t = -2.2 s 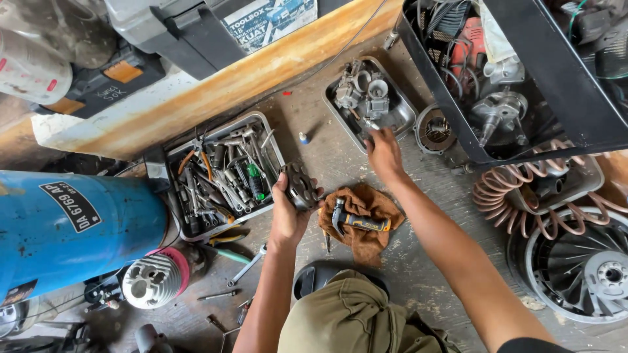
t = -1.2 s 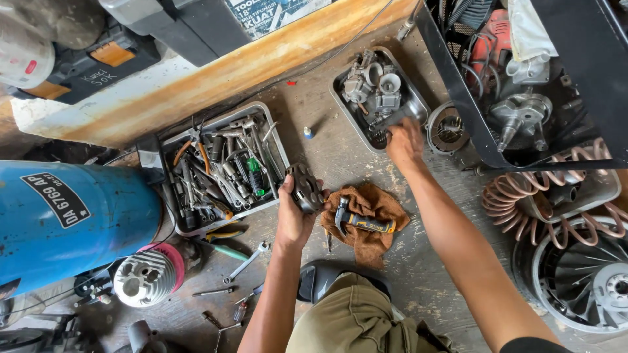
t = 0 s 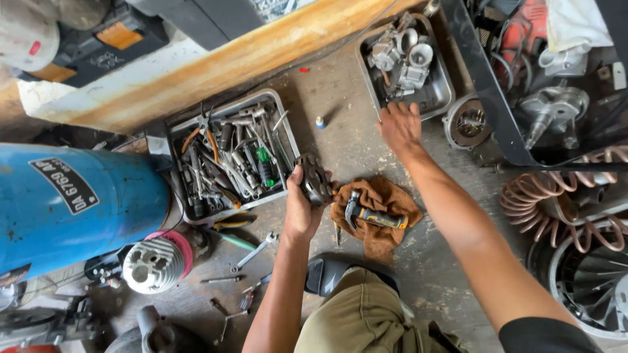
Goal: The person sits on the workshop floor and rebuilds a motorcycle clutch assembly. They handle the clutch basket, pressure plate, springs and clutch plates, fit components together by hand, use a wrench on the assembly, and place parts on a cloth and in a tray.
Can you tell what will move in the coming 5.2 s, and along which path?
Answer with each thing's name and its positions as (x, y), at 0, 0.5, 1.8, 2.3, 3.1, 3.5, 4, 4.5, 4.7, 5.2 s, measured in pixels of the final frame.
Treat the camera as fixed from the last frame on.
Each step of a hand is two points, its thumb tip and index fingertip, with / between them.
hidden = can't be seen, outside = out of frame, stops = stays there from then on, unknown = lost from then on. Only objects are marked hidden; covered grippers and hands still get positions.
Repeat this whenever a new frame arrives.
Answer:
round metal clutch assembly: (314, 179) (296, 192) (240, 261) (204, 268) (180, 290) (159, 325) outside (200, 308) (210, 281) (221, 252)
claw hammer with yellow and black handle: (373, 216) (360, 208) (315, 221) (197, 158) (199, 133) (208, 142) stops
orange-brown cloth: (379, 216) (368, 227) (349, 195) stops
small steel tray with carburetors: (405, 69) (389, 64) stops
blue-handled screwdriver: (258, 283) (258, 283) (258, 283) (258, 283) (258, 283) (238, 276) (236, 288) (233, 255) (268, 194) (283, 161)
yellow-handled screwdriver: (336, 214) (336, 214) (317, 194) (264, 181) (194, 163) stops
left hand: (295, 164)/(317, 164) (272, 175)/(299, 174) (213, 254)/(238, 244) (176, 266)/(201, 255) (156, 297)/(177, 275) (130, 331)/(156, 310) outside (172, 311)/(202, 294) (184, 279)/(208, 264) (195, 249)/(216, 236)
right hand: (378, 119)/(389, 118) (356, 213)/(362, 194) (328, 203)/(321, 202) (211, 170)/(216, 157) (207, 154)/(208, 136) (252, 271)/(242, 260) (249, 278)/(240, 275) (250, 246)/(257, 241) (270, 165)/(277, 169) (280, 141)/(291, 139)

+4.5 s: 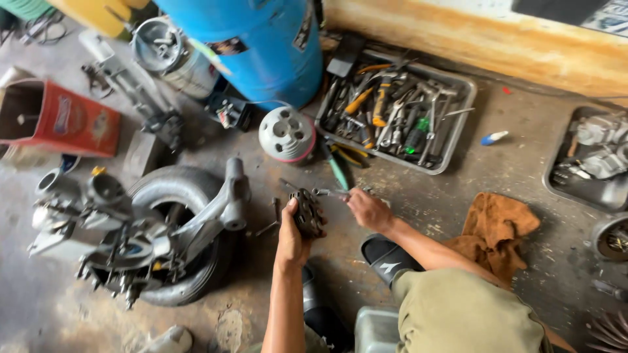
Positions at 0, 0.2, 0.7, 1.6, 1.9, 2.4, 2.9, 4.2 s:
round metal clutch assembly: (307, 213) (332, 200) (355, 186) (382, 171) (371, 173) (366, 178) (353, 179) (226, 276)
blue-handled screwdriver: (339, 195) (417, 175) (437, 160) (443, 145) (443, 145) (443, 145) (443, 145) hidden
left hand: (291, 197)/(312, 204) (321, 182)/(336, 186) (344, 168)/(356, 172) (370, 149)/(388, 163) (359, 149)/(378, 163) (353, 155)/(372, 168) (340, 157)/(358, 167) (201, 277)/(209, 265)
right hand: (346, 200)/(352, 201) (424, 155)/(428, 162) (435, 143)/(447, 149) (449, 126)/(452, 116) (462, 114)/(462, 111) (479, 84)/(481, 88) (461, 107)/(450, 98) (219, 297)/(211, 261)

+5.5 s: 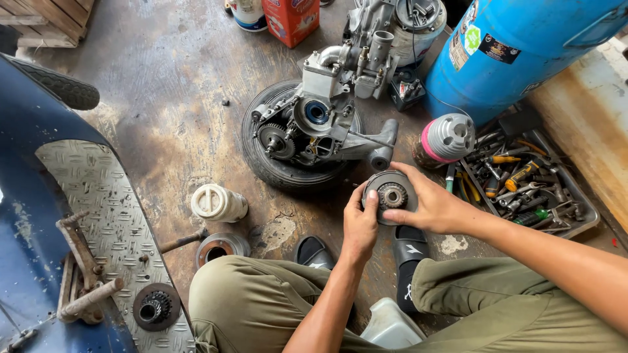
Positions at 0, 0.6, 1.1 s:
round metal clutch assembly: (390, 196) (397, 209) (406, 211)
left hand: (376, 192)/(375, 180) (382, 207)/(380, 191) (392, 204)/(396, 193)
right hand: (387, 219)/(390, 164) (402, 239)/(391, 182) (411, 237)/(400, 182)

